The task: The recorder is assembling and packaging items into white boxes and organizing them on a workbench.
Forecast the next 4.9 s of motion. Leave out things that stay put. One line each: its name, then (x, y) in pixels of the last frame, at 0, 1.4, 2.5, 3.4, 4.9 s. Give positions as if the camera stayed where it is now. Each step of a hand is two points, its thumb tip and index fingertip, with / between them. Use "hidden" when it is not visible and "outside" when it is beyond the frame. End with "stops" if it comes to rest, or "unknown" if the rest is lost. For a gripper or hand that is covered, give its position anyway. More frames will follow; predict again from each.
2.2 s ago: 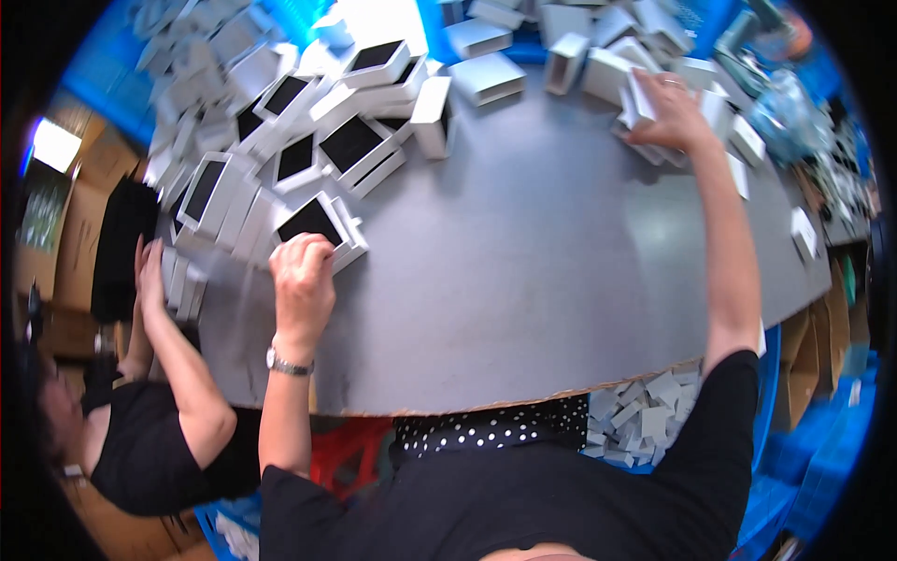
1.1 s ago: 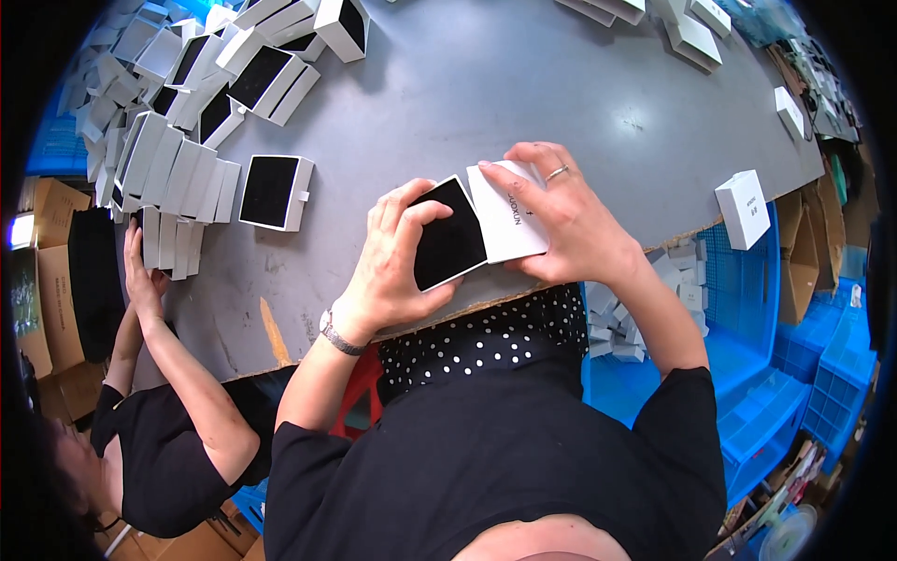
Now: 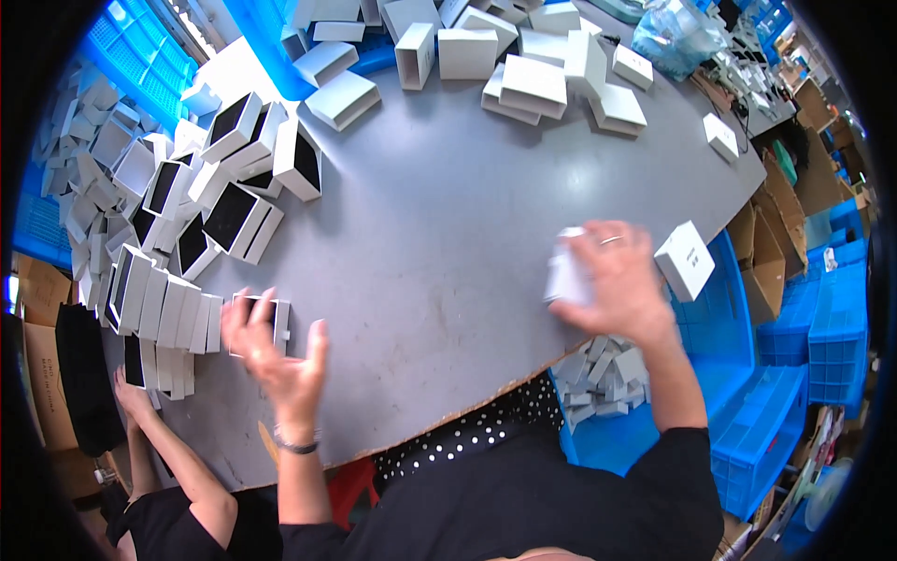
white drawer tray with black foam: (266, 324) (322, 360) (401, 392) hidden hidden
white box sleeve: (534, 86) (445, 358) (447, 380) (417, 373) (597, 269)
white box sleeve: (505, 98) (505, 98) (505, 98) hidden (431, 300)
white drawer tray with black foam: (231, 215) (231, 215) (231, 215) (231, 215) (375, 351)
left hand: (315, 330)/(277, 293) (339, 389)/(333, 371) (407, 418)/(384, 368) (379, 377)/(347, 299) (413, 383)/(343, 314)
right hand: (571, 298)/(567, 235) (450, 337)/(417, 325) (457, 393)/(384, 349) (440, 391)/(388, 329) (467, 320)/(438, 269)

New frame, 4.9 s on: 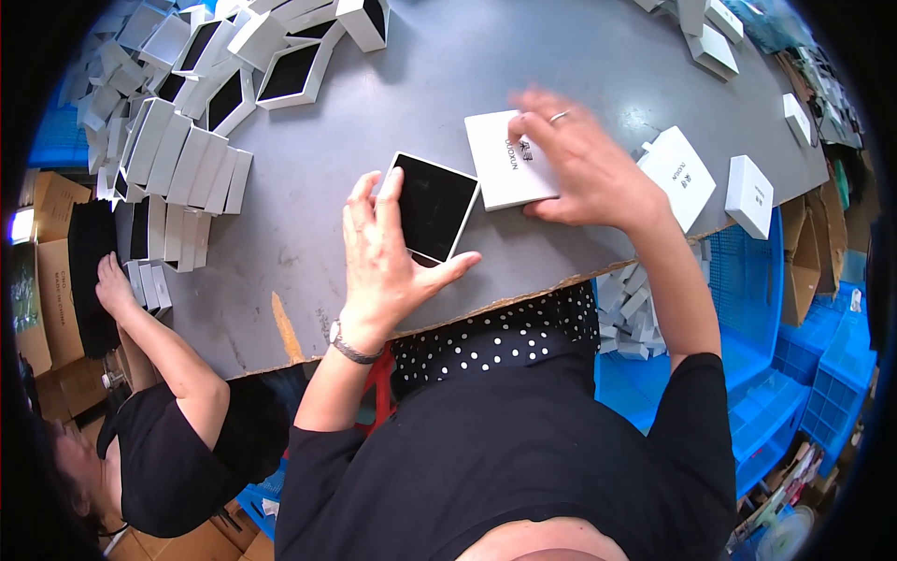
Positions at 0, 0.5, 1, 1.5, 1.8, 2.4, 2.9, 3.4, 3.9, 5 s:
white box sleeve: (509, 158) (516, 179) (497, 194) (569, 151) (730, 214) stops
white drawer tray with black foam: (364, 20) (364, 20) (364, 20) (364, 20) (353, 17) (428, 118) (487, 173) (433, 146) (459, 151) hidden
white box sleeve: (712, 50) (712, 50) (712, 50) (712, 50) (712, 50) (593, 99) (574, 160) (598, 80) (557, 146) (652, 133)
left hand: (463, 258)/(398, 165) (439, 261)/(416, 174) (452, 248)/(372, 142) (430, 126)/(385, 63) (351, 28)/(328, 0) (451, 154)/(397, 85) (468, 223)/(457, 161) (442, 186)/(413, 133) (462, 197)/(440, 133) (366, 103)/(327, 55)
right hand: (534, 198)/(516, 132) (523, 219)/(516, 169) (513, 239)/(490, 192) (566, 212)/(550, 143) (683, 157)/(709, 115) (597, 155)/(628, 107) (572, 209)/(574, 136) (582, 113)/(587, 52) (551, 192)/(534, 127) (643, 177)/(652, 124)

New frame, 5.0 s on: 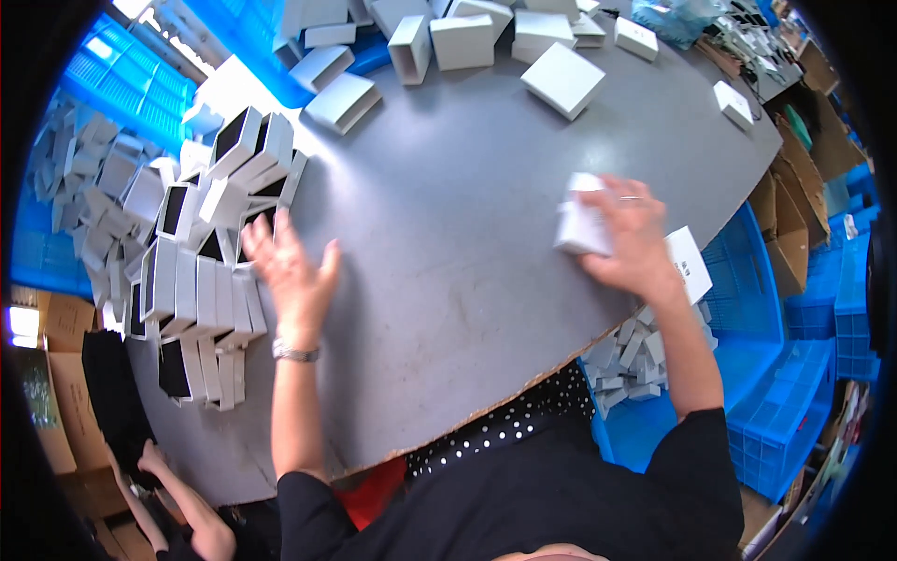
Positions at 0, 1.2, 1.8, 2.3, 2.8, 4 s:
white box sleeve: (586, 216) (704, 231) (704, 231) (704, 231) hidden hidden
white drawer tray with black foam: (256, 229) (389, 297) (409, 337) hidden hidden hidden
white box sleeve: (562, 80) (501, 277) (460, 312) (668, 264) stops
white drawer tray with black foam: (235, 140) (235, 140) (235, 140) (232, 135) (332, 256) (379, 302)
white box sleeve: (343, 102) (343, 102) (343, 102) (343, 102) (382, 144) (464, 237)
left hand: (330, 251)/(285, 214) (424, 313)/(369, 247) (477, 349)/(418, 256) (274, 142)/(223, 143) (374, 300)/(329, 250) (403, 338)/(365, 314)
right hand: (591, 255)/(586, 202) (512, 305)/(485, 210) (479, 340)/(438, 268) (546, 220)/(529, 157) (427, 118)/(403, 120) (476, 270)/(447, 207)

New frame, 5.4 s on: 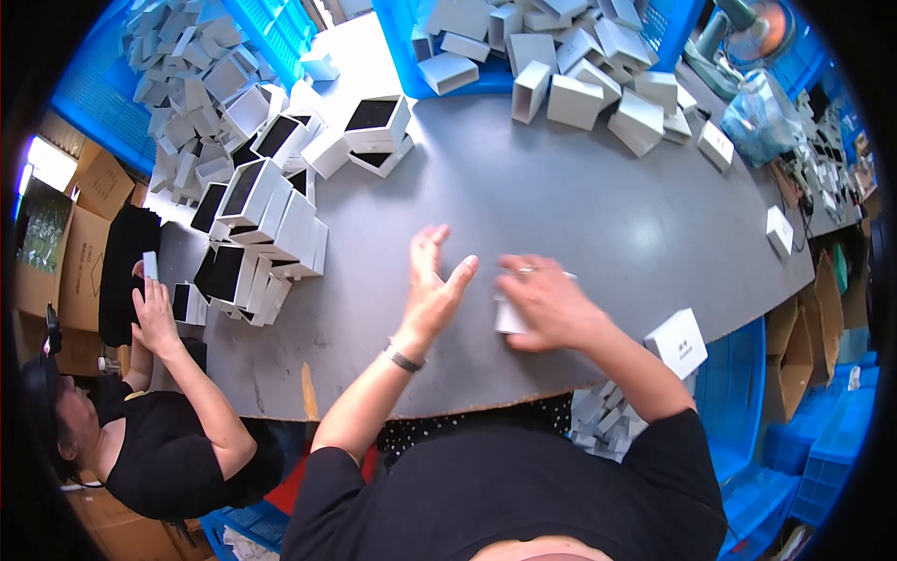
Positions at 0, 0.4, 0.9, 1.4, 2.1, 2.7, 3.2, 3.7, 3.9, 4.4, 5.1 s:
white box sleeve: (521, 309) (645, 294) stops
white drawer tray with black foam: (377, 122) (382, 129) (440, 280) (475, 307) (476, 321) (480, 326) (472, 329) hidden hidden hidden hidden
white box sleeve: (530, 91) (530, 91) (532, 269) (522, 304) (511, 326) (518, 323) (510, 330) (610, 291) (668, 305) stops
white drawer tray with black foam: hidden hidden (389, 137) (389, 137) (389, 137) (389, 137) (389, 137) (389, 137) (395, 135) (428, 214) (433, 326)
white box sleeve: (575, 102) (575, 102) (575, 102) (575, 102) (575, 102) (575, 102) (575, 102) (575, 102) (575, 102) (529, 273) (504, 328)
white drawer tray with black foam: hidden hidden hidden hidden hidden hidden hidden hidden hidden (435, 247) (416, 233)
left hand: (451, 258)/(426, 222) (384, 160)/(376, 135) (425, 321)/(432, 296) (478, 356)/(456, 277) (478, 357)/(458, 269) (476, 308)/(450, 254) (450, 280)/(442, 239) (438, 187)/(406, 150) (412, 165)/(389, 143) (442, 247)/(423, 217) (437, 360)/(422, 335)
right hand: (514, 335)/(508, 284) (543, 111)/(517, 88) (522, 264)/(520, 222) (513, 336)/(520, 260) (501, 354)/(496, 279) (517, 353)/(504, 282) (508, 363)/(498, 291) (590, 312)/(617, 251) (582, 220)/(597, 159) (517, 298)/(560, 232) (521, 357)/(490, 321)

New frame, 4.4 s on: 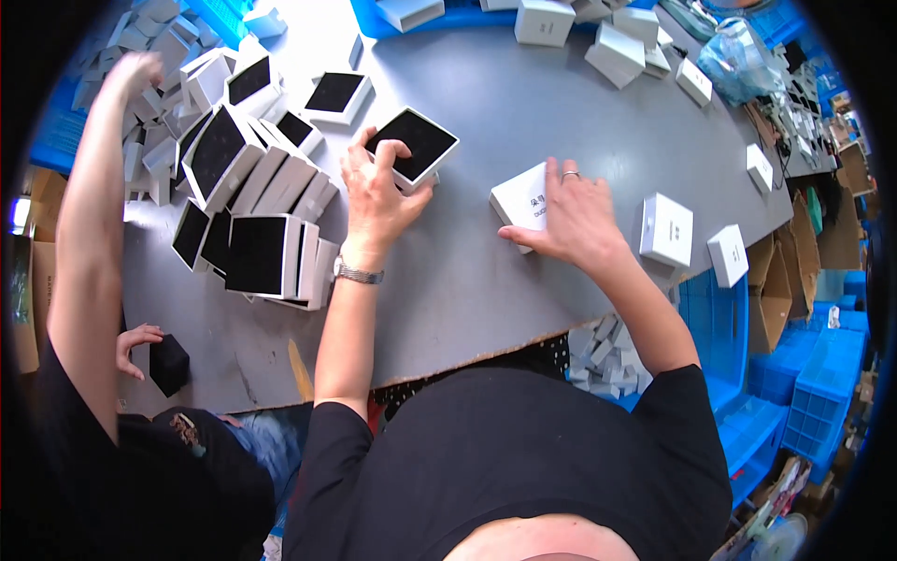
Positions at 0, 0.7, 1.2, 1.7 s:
white drawer tray with black foam: (413, 146) (431, 268) (460, 276) (456, 281)
white box sleeve: (526, 202) (507, 260) (515, 262) (508, 270)
white drawer tray with black foam: (421, 182) (398, 170) stops
left hand: (427, 182)/(405, 152) (434, 305)/(417, 280) (446, 325)/(441, 293) (451, 321)/(443, 268)
right hand: (514, 229)/(551, 159) (524, 292)/(490, 256) (529, 299)/(498, 261) (519, 305)/(490, 274)

